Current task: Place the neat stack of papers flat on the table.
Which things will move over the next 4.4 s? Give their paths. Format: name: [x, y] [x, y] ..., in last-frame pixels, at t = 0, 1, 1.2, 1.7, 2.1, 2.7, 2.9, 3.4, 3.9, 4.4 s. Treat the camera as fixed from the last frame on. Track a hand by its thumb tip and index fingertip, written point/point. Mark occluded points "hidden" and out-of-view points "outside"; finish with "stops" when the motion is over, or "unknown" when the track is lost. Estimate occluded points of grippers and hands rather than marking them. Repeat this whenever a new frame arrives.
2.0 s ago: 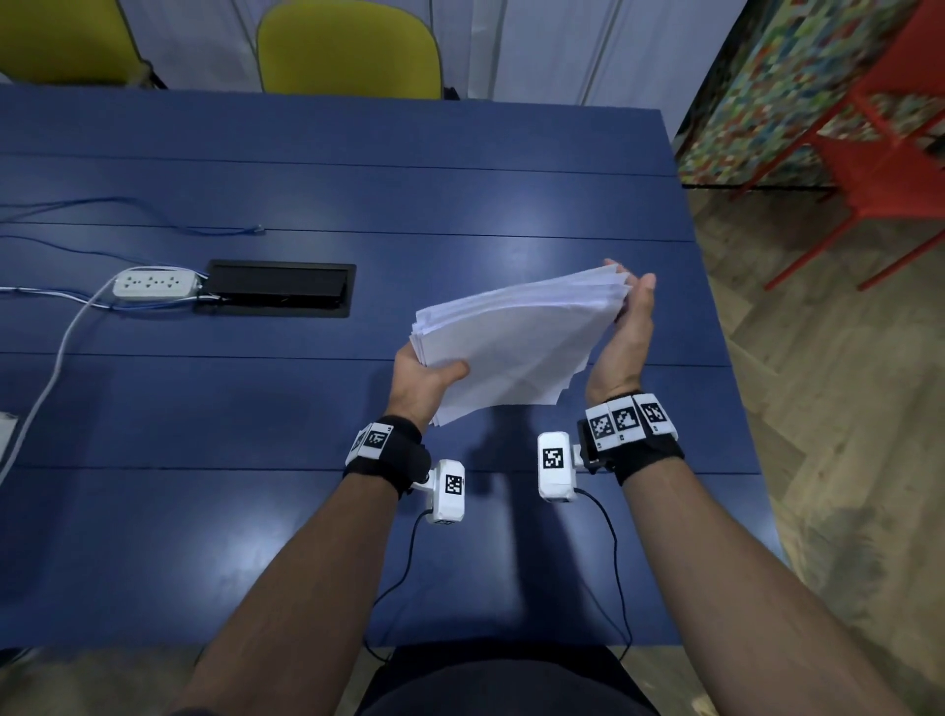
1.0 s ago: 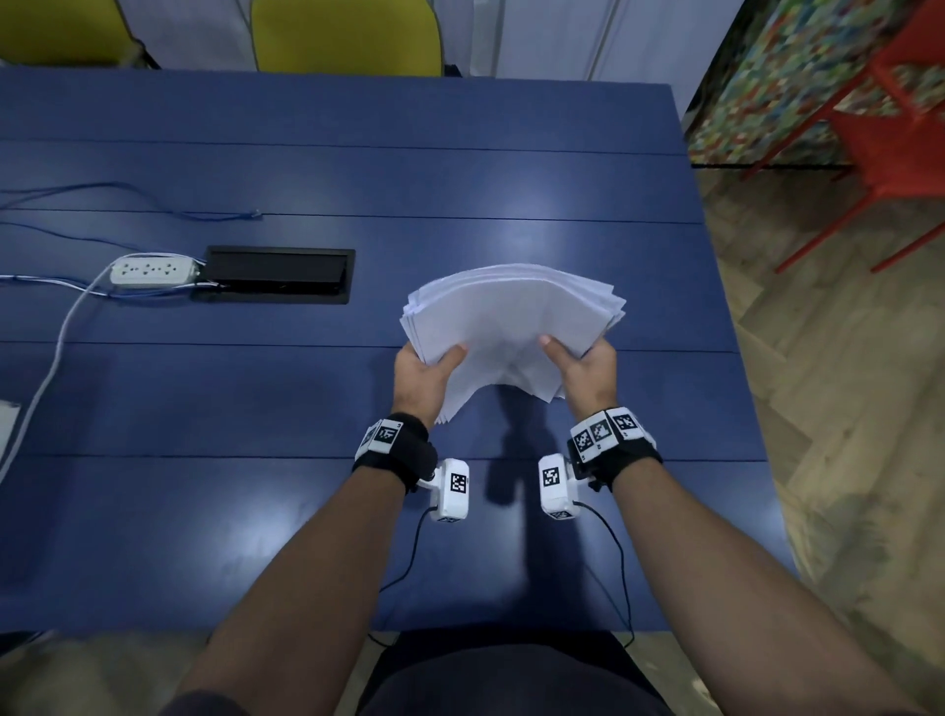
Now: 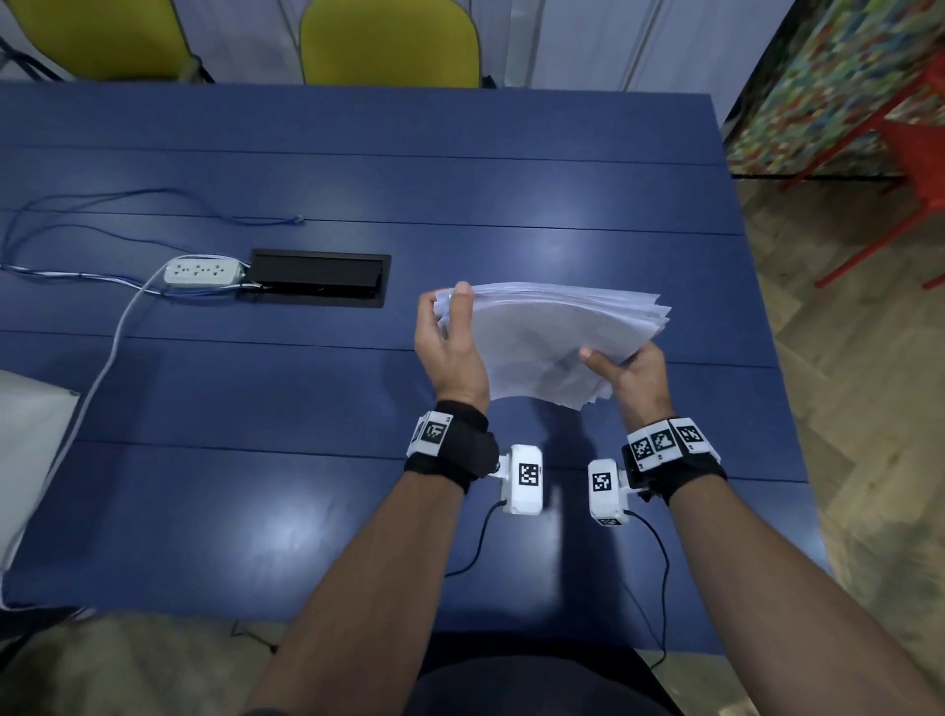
stack of white papers: [548, 340] [546, 340] [547, 335] [548, 342] [538, 376] [527, 380] [543, 355] [536, 382] stops
left hand: [462, 290]/[464, 314] [496, 350]/[482, 325] [502, 344]/[495, 328] [502, 353]/[494, 338] [447, 367]/[439, 342] [443, 380]/[442, 361] [453, 381]/[453, 366] [457, 415]/[448, 401] [458, 428]/[454, 415] [462, 417]/[456, 399]
right hand: [584, 356]/[597, 333] [581, 349]/[591, 334] [585, 346]/[591, 341] [578, 370]/[584, 358] [580, 357]/[594, 356] [627, 377]/[637, 356] [615, 370]/[628, 353] [613, 379]/[639, 360] [652, 339]/[663, 345] [656, 340]/[656, 342]

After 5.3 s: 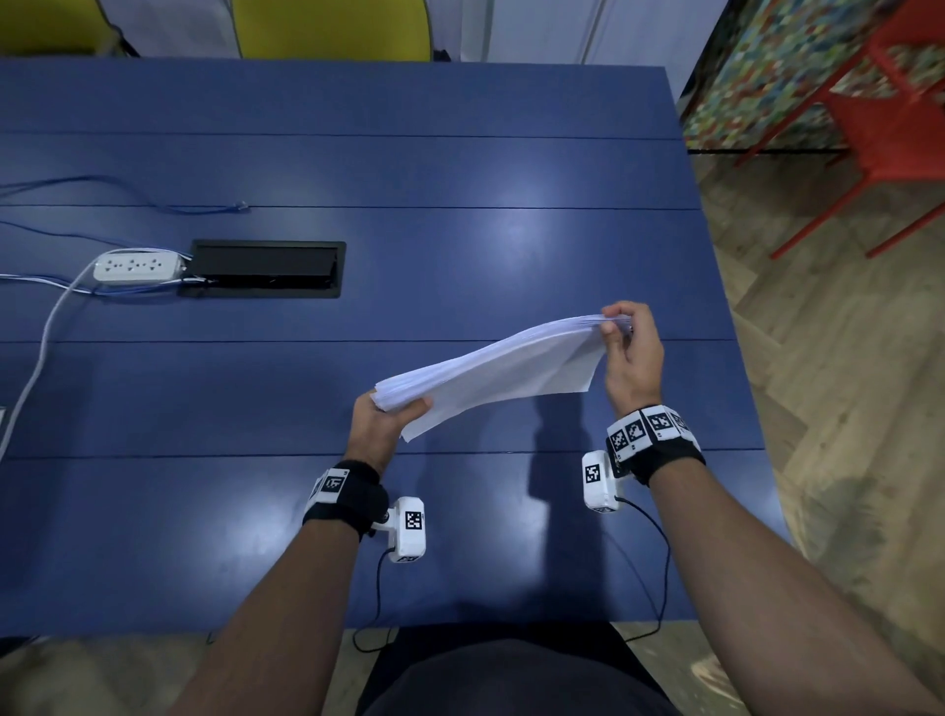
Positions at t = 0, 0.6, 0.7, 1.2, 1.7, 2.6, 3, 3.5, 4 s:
stack of white papers: [502, 371] [505, 369] [504, 364] [514, 376] [506, 368] [515, 360] [502, 360] [513, 353] [513, 363]
left hand: [430, 402]/[424, 385] [432, 398]/[429, 379] [429, 395]/[425, 376] [427, 406]/[420, 383] [425, 408]/[417, 391] [435, 384]/[411, 331] [467, 350]/[462, 337] [465, 356]/[460, 344] [469, 367]/[450, 341]
right hand: [608, 317]/[605, 315] [578, 354]/[595, 329] [580, 354]/[588, 337] [585, 384]/[596, 360] [577, 387]/[593, 372] [554, 323]/[565, 315] [546, 317]/[571, 288] [558, 338]/[581, 322] [556, 361]/[575, 337]

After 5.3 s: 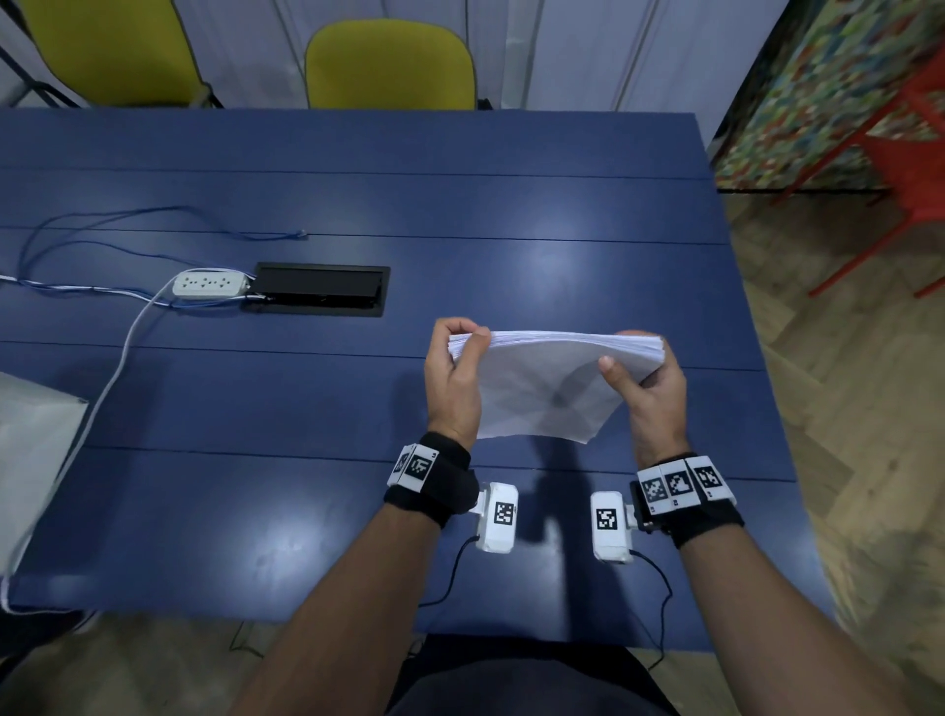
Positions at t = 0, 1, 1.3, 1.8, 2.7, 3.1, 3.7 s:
stack of white papers: [546, 382] [550, 380] [548, 381] [542, 380] [534, 365] [518, 408] [520, 413]
left hand: [483, 333]/[479, 337] [516, 378]/[492, 355] [516, 378]/[495, 359] [509, 383]/[492, 363] [497, 390]/[490, 374] [486, 413]/[479, 395] [463, 455]/[463, 432]
right hand: [602, 360]/[620, 343] [632, 331]/[631, 320] [654, 328]/[628, 315] [655, 331]/[626, 314] [576, 392]/[581, 368] [566, 447]/[567, 422] [563, 440]/[574, 429]

